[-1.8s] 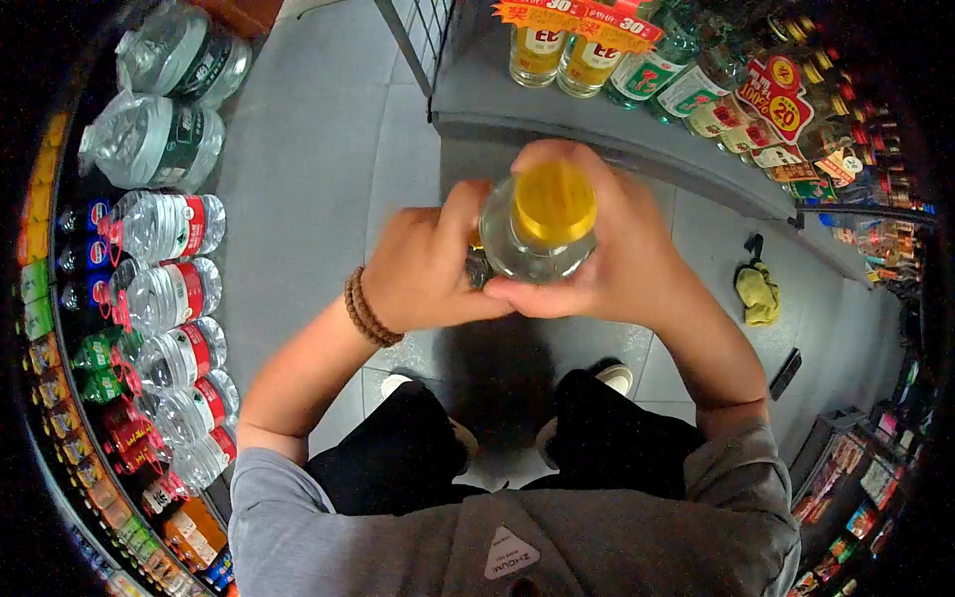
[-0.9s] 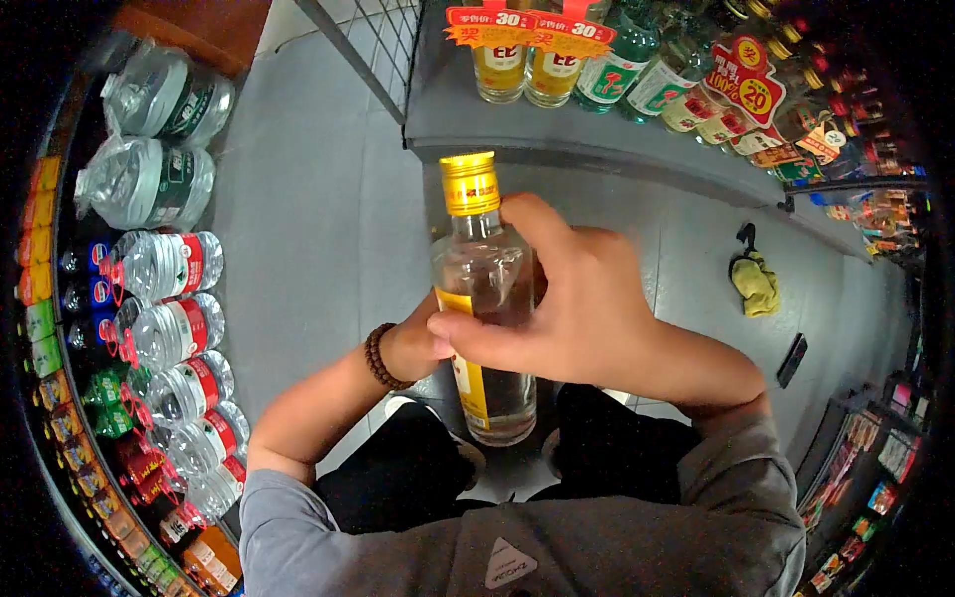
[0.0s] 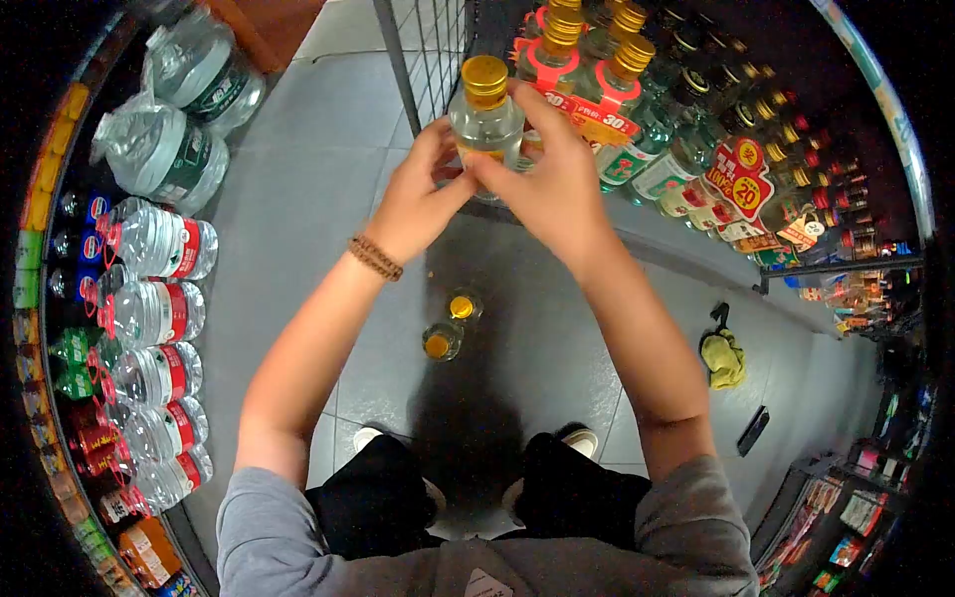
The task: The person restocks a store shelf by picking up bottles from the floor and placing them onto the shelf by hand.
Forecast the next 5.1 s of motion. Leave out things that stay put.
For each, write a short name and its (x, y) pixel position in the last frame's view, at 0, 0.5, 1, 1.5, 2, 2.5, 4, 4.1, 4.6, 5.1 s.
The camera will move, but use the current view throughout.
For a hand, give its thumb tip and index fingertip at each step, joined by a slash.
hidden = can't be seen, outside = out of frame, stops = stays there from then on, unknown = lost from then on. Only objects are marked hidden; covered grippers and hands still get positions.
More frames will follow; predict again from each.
clear liquor bottle with gold cap and yellow label: (486, 131) (467, 129) (464, 120) (457, 109) (471, 75) (475, 64) hidden hidden (468, 74) (468, 74)
clear liquor bottle with gold cap and yellow label: (464, 307) (464, 307) (464, 307) (464, 307) (464, 307) (464, 307) (457, 282) (459, 264) (465, 173) (478, 134)
left hand: (479, 175)/(460, 117) (466, 153)/(451, 116) (476, 150)/(448, 113) (474, 128)/(450, 99) (487, 93)/(464, 69) (491, 82)/(466, 59) (442, 305)/(443, 269) (451, 298)/(443, 251) (487, 209)/(444, 153) (495, 163)/(452, 120)
right hand: (478, 156)/(509, 89) (461, 141)/(483, 94) (473, 185)/(500, 128) (473, 178)/(483, 128) (487, 109)/(472, 89) (483, 95)/(474, 78) (462, 278)/(455, 248) (460, 258)/(458, 223) (481, 155)/(498, 119) (485, 203)/(501, 145)

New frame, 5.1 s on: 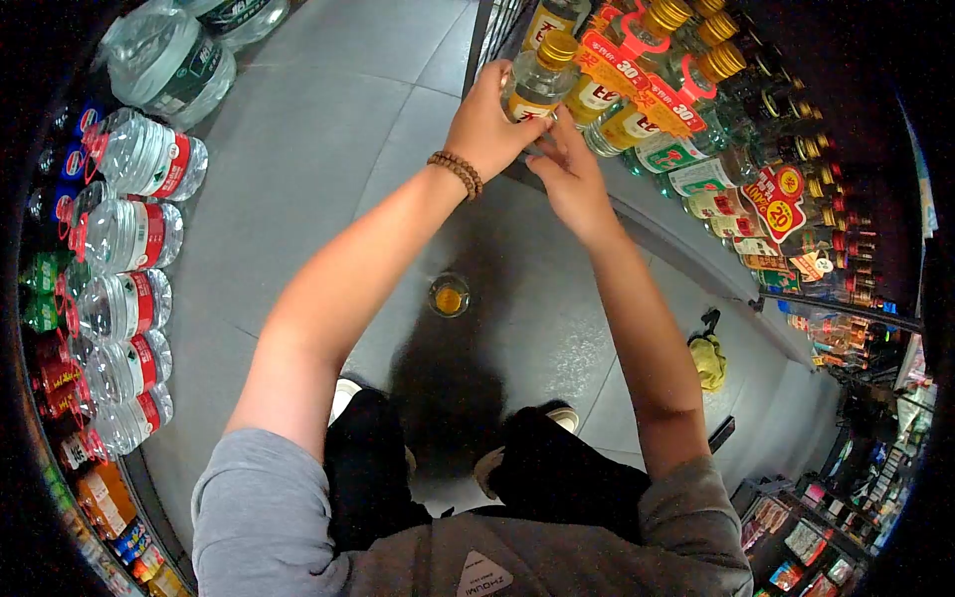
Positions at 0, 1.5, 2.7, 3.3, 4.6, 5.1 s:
clear liquor bottle with gold cap and yellow label: (537, 87) (540, 42) (560, 6) stops
clear liquor bottle with gold cap and yellow label: (449, 296) (449, 296) (449, 296) (448, 295) (541, 91) (541, 71)
left hand: (548, 120)/(513, 65) (526, 72)/(521, 48) (489, 161)/(499, 137) (449, 316)/(446, 266) (551, 127)/(508, 90) (552, 99)/(511, 76)
right hand: (530, 158)/(556, 104) (518, 111)/(542, 72) (520, 188)/(517, 151) (473, 327)/(470, 273) (519, 123)/(547, 84) (532, 110)/(556, 86)

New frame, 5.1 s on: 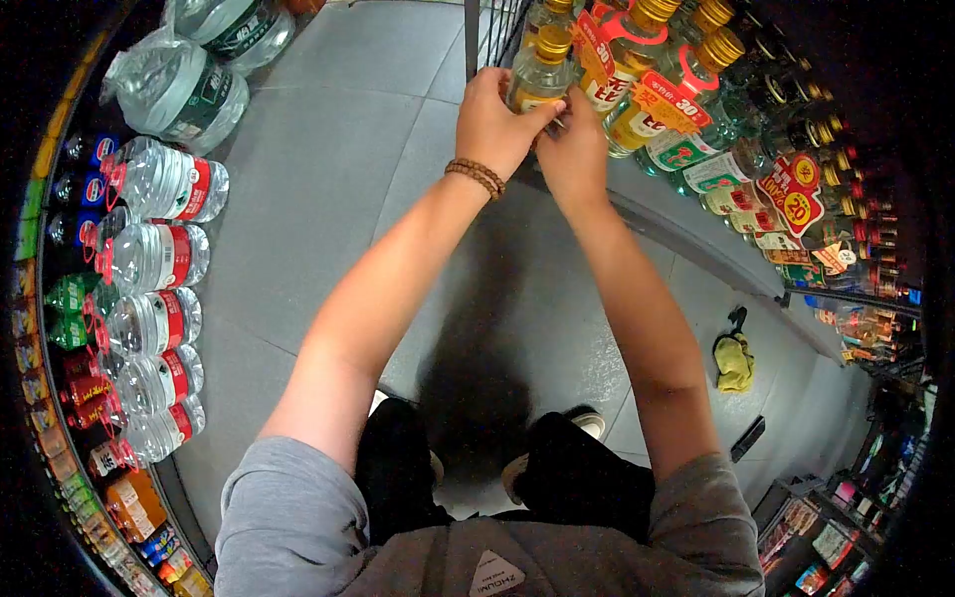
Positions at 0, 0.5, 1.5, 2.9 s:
clear liquor bottle with gold cap and yellow label: (539, 78) (540, 68) (542, 56) (543, 50)
left hand: (554, 105)/(512, 85) (560, 92)/(520, 71) (560, 83)/(524, 58) (559, 79)/(525, 50)
right hand: (536, 118)/(558, 91) (521, 161)/(539, 117) (558, 162)/(549, 128) (537, 180)/(530, 134)

